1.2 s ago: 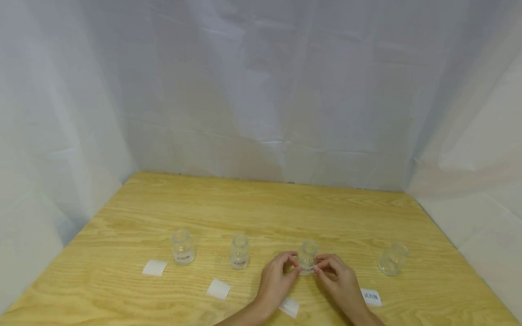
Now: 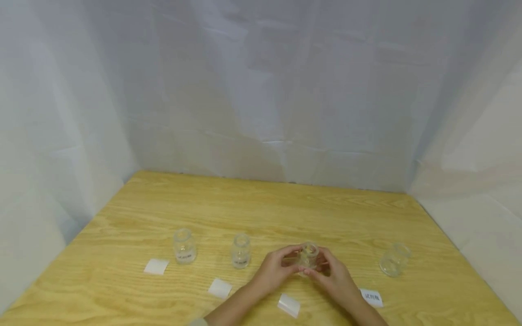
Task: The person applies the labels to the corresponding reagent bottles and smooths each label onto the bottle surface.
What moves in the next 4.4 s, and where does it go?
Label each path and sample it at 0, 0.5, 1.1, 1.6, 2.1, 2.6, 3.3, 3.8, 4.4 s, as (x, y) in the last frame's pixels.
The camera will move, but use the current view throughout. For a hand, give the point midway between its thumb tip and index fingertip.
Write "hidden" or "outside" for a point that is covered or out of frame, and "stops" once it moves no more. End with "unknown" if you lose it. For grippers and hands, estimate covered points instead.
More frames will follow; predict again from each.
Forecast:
left hand: (297, 253) (296, 253) (296, 254) (297, 257) (295, 256) (295, 255) (295, 254) (295, 254) (304, 240)
right hand: (299, 256) (304, 257) (303, 260) (300, 260) (303, 259) (305, 258) (305, 258) (306, 257) (346, 243)

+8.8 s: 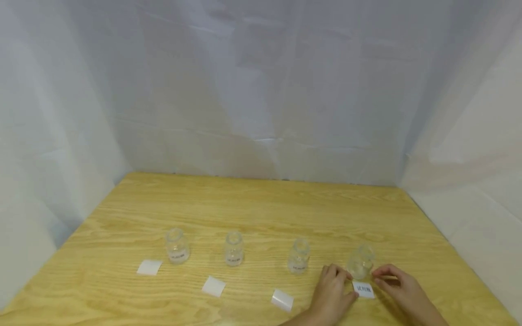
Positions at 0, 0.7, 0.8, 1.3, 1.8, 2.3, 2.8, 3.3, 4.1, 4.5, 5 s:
white printed label: (364, 290) (362, 289) (362, 290) (363, 291) (364, 291) (360, 290) (355, 291) (345, 281) (349, 282) (349, 285) (348, 287)
left hand: (345, 282) (346, 284) (346, 284) (346, 285) (348, 285) (343, 280) (338, 282) (328, 275) (337, 277) (339, 280) (340, 282)
right hand: (360, 272) (358, 284) (357, 284) (356, 288) (357, 286) (356, 284) (351, 281) (349, 276) (341, 280) stops

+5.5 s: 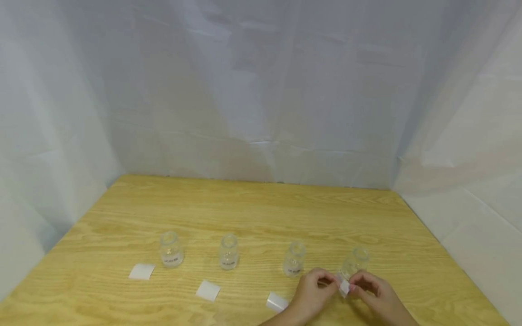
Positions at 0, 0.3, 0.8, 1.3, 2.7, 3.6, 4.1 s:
white printed label: (345, 287) (345, 281) (347, 276) (352, 272) (359, 265) (356, 268) (352, 271)
white label backing paper: (340, 282) (339, 276) (338, 279) (338, 275) (347, 310) stops
left hand: (330, 280) (327, 276) (323, 272) (320, 271) (328, 297) (330, 285) (347, 277)
right hand: (340, 282) (344, 278) (348, 273) (351, 270) (359, 264) (356, 267) (350, 271)

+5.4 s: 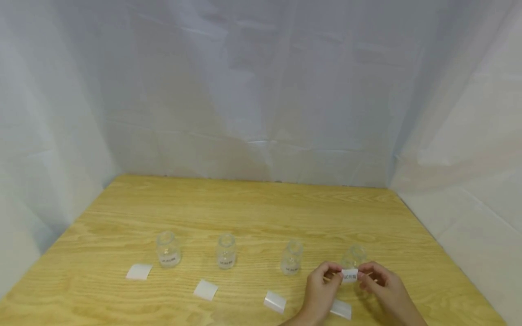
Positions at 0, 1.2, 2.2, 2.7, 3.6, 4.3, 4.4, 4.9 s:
left hand: (334, 268) (337, 269) (337, 268) (338, 267) (336, 266) (342, 255) stops

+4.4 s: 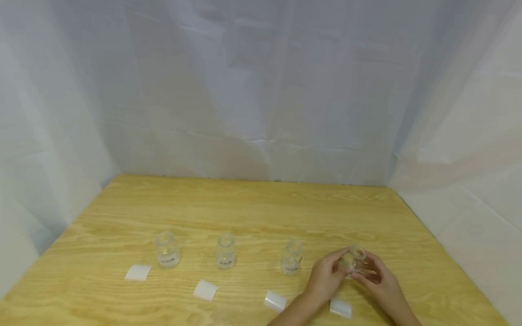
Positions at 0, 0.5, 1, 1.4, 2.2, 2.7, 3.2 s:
right hand: (347, 259) (349, 261) (351, 262) (345, 262) (350, 263) (351, 263) (358, 258)

